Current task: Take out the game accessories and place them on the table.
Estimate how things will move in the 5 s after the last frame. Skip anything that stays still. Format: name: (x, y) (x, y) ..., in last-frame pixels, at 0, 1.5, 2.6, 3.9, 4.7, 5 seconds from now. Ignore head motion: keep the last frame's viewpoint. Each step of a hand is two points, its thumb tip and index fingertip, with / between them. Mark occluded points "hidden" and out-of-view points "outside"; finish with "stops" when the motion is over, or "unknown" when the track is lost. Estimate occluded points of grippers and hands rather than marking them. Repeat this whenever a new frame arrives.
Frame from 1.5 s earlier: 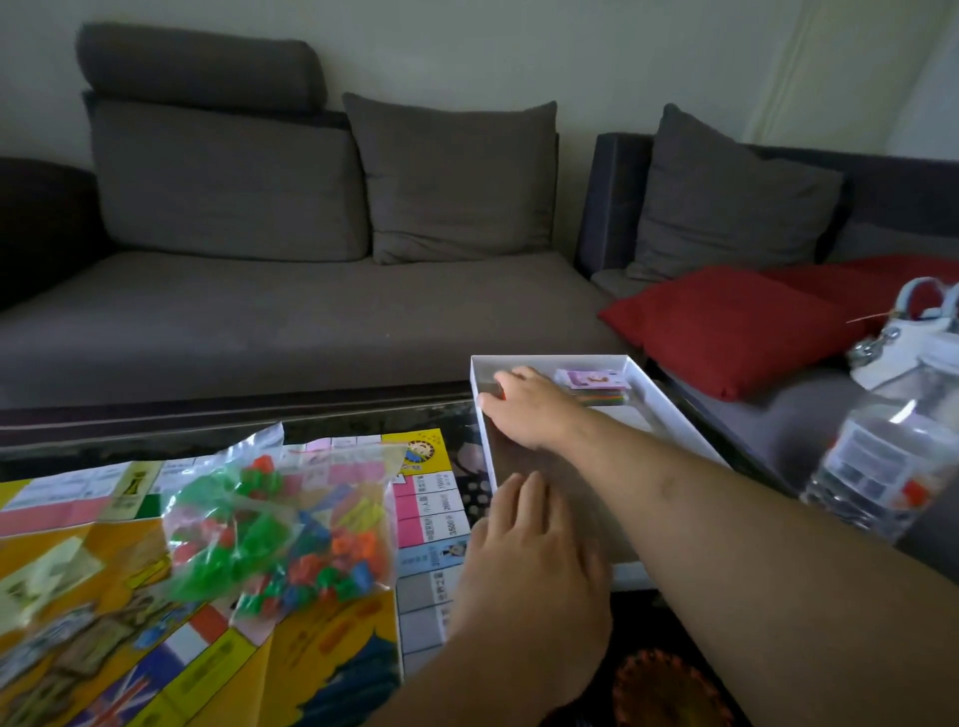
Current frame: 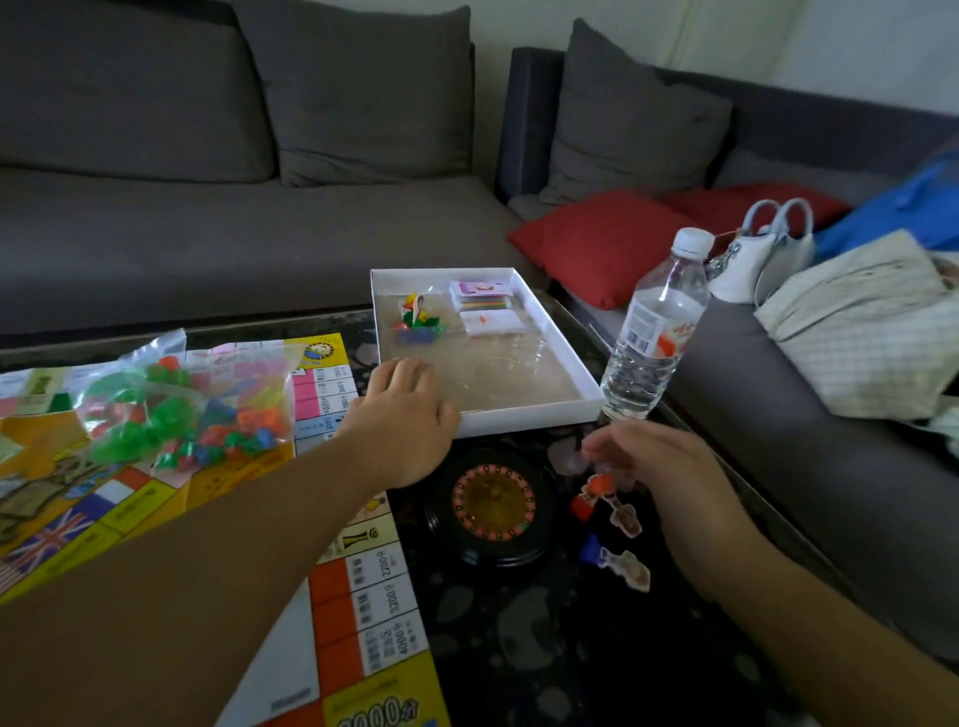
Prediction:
handful of colorful pawns: hidden hidden (418, 318) hidden hidden (678, 481)
character standees with green and yellow bases: (417, 315) (406, 297) (629, 518) stops
right hand: (609, 436)/(586, 448) (387, 298)/(416, 314) (616, 406)/(588, 419) (375, 302)/(401, 335) (589, 362)/(602, 408) (662, 430)/(662, 468)

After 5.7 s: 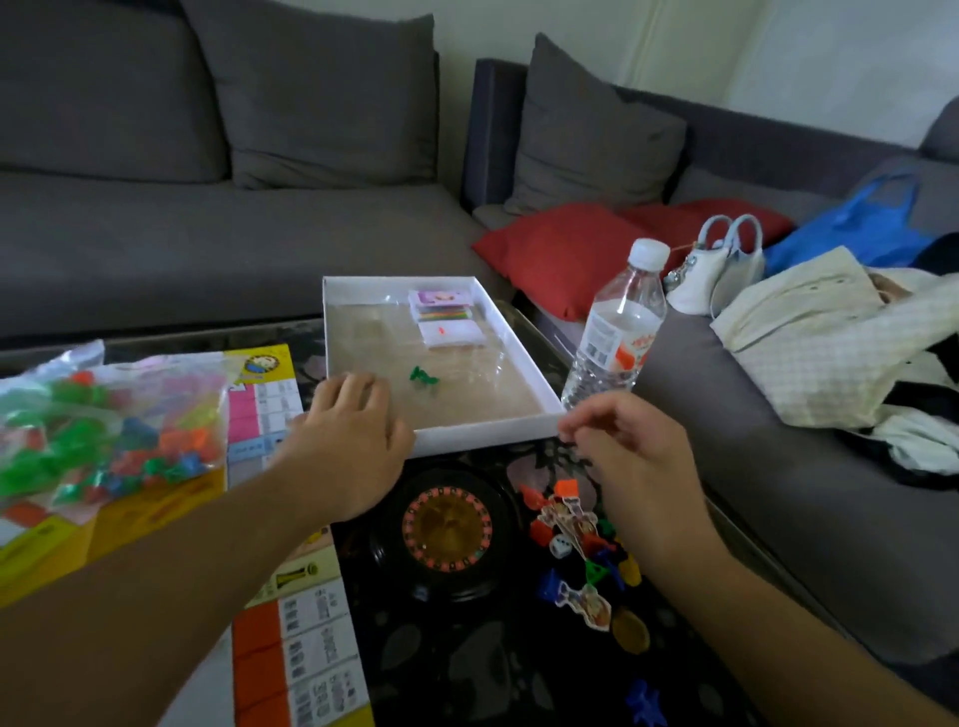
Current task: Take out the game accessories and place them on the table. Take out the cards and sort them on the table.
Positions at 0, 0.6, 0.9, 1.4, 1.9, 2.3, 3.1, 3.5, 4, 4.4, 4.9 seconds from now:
white card deck: (451, 333) (451, 333) (451, 333) (451, 333) (426, 330) (430, 333) (431, 329) (421, 322) (419, 308) (413, 326) (23, 549)
green pawn: (424, 376) (416, 376) (484, 398) hidden hidden hidden hidden hidden hidden hidden hidden
left hand: (396, 417)/(381, 392) (400, 409)/(386, 381) (397, 414)/(381, 389) (404, 416)/(388, 384) (397, 408)/(388, 381) (401, 413)/(386, 384) (400, 412)/(384, 383) (399, 410)/(383, 383) (399, 411)/(383, 382) (392, 396)/(378, 355) (84, 513)/(126, 479)
right hand: (572, 430)/(558, 426) (427, 384)/(414, 380) (492, 408)/(479, 408) (490, 362)/(472, 338) (431, 324)/(444, 323) (430, 319)/(446, 331) (450, 327)/(446, 323) (427, 322)/(438, 342) (422, 283)/(440, 319) (397, 287)/(389, 314) (81, 502)/outside

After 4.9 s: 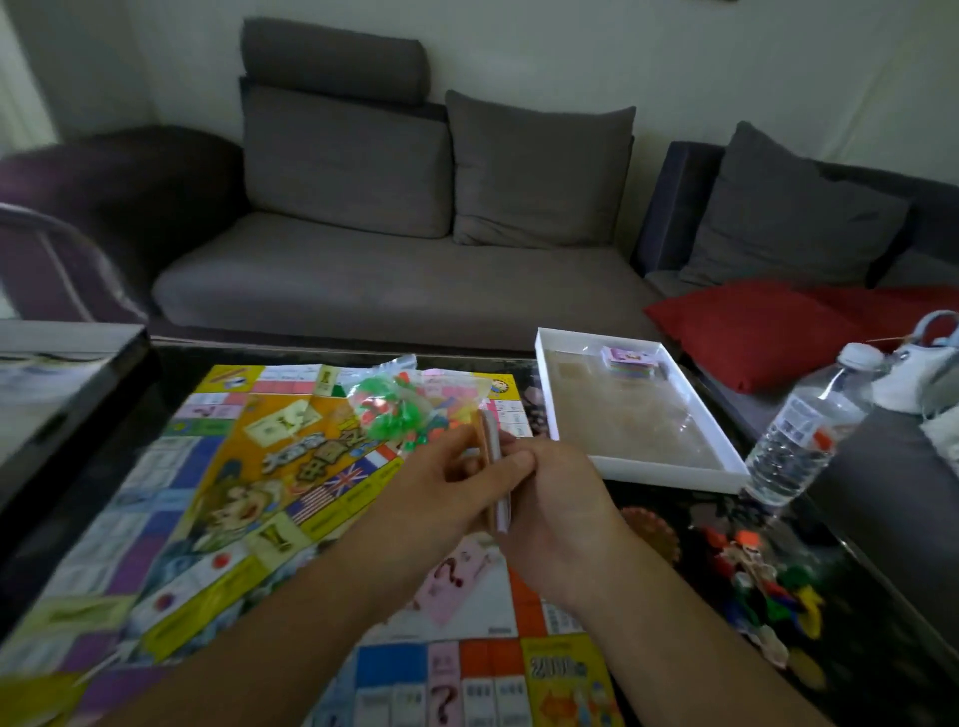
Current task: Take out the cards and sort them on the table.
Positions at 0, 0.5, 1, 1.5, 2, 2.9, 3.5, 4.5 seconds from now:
white card deck: (494, 468) (321, 541) (362, 551) (271, 529) (254, 533) stops
left hand: (525, 457)/(531, 446) (342, 499)/(371, 553) (346, 540)/(338, 546) (257, 525)/(241, 485) (561, 473)/(581, 454) (621, 483)/(593, 462) (629, 479)/(602, 449) (631, 471)/(609, 429)
right hand: (489, 453)/(450, 444) (278, 651)/(332, 460) (326, 613)/(343, 466) (347, 578)/(386, 476) (599, 415)/(592, 409) (631, 380)/(621, 359) (629, 378)/(619, 363) (624, 374)/(625, 366)

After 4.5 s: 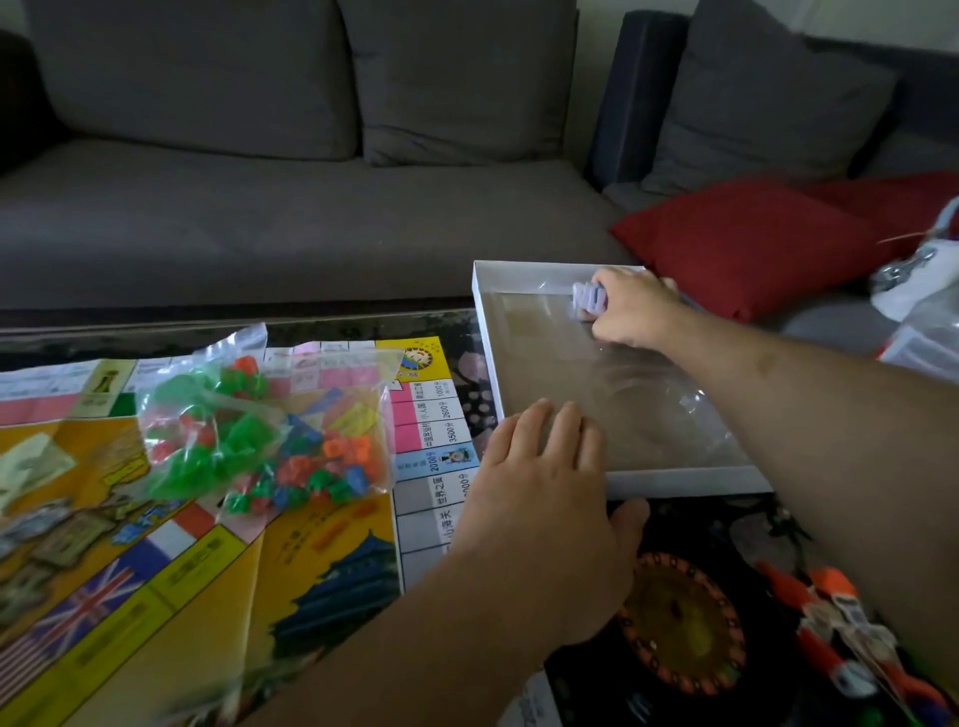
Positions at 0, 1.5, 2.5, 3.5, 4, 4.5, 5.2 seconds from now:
stack of play money: (590, 300) (601, 264) outside hidden outside outside outside
left hand: (646, 493)/(598, 415) (642, 492)/(598, 410) outside/(180, 668) unknown
right hand: (603, 316)/(603, 303) (614, 299)/(629, 261) unknown

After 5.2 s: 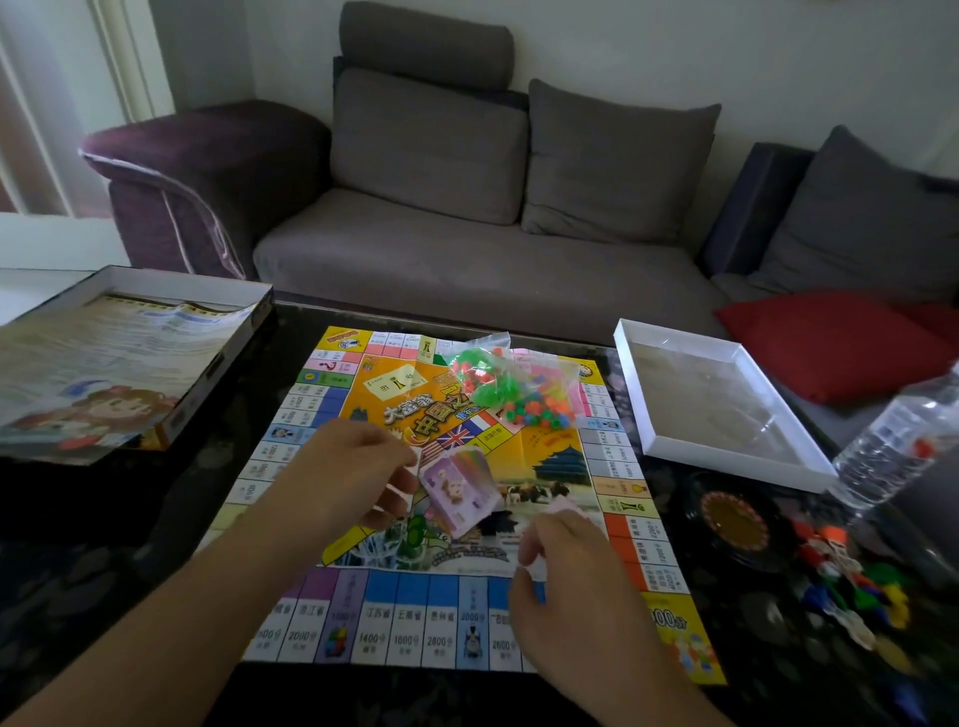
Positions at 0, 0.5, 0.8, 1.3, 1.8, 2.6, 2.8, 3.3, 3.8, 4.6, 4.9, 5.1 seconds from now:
stack of play money: (460, 490) (460, 490) (460, 490) (460, 490) (460, 490) (460, 490) (460, 490) (450, 503) (455, 478) (484, 471) (422, 486) (381, 466)
left hand: (405, 451)/(413, 468) (456, 522)/(451, 539) (441, 482)/(457, 484) (479, 515)/(492, 527) (428, 480)/(439, 492) (467, 516)/(483, 533) (428, 483)/(437, 497) (336, 439)/(362, 459) (354, 451)/(371, 470) (464, 440)/(474, 466) (430, 453)/(449, 455) (391, 428)/(407, 438)
right hand: (512, 560)/(518, 558) (503, 542)/(503, 493) (498, 526)/(498, 502) (534, 610)/(510, 574) (551, 609)/(518, 579) (585, 615)/(548, 601) (557, 608)/(525, 598) (463, 480)/(491, 473) (432, 495)/(501, 461) (453, 461)/(445, 454) (437, 462)/(433, 482) (501, 495)/(468, 431)

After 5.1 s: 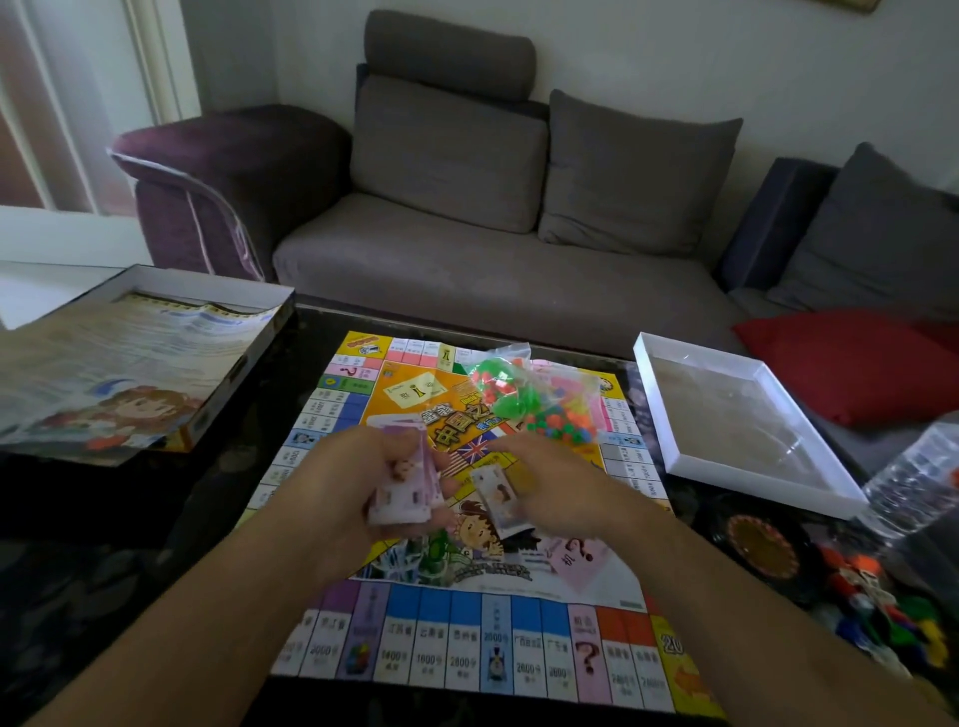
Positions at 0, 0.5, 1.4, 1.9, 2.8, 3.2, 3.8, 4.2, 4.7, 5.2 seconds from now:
stack of play money: (402, 477) (404, 467) (455, 534) (486, 591) (465, 554) (460, 538) (420, 516) (456, 549) (438, 556) (349, 512)
purple play banknotes: hidden hidden hidden hidden (512, 551) (545, 538) (520, 637) (527, 689) stops
orange play banknotes: hidden hidden hidden hidden hidden (490, 535) (451, 520) (492, 553) (520, 555) (474, 605)
left hand: (416, 440)/(431, 450) (423, 429)/(436, 429) (486, 489)/(504, 498) (507, 526)/(494, 574) (510, 551)/(521, 530) (502, 532)/(508, 509) (446, 509)/(441, 492) (490, 546)/(487, 527) (494, 565)/(505, 533) (404, 510)/(386, 497)
right hand: (522, 510)/(488, 443) (505, 494)/(487, 455) (516, 573)/(519, 439) (443, 680)/(466, 485) (475, 579)/(498, 484) (532, 528)/(532, 527) (521, 609)/(536, 641) (536, 532)/(529, 565) (521, 550)/(520, 558) (469, 593)/(483, 588)

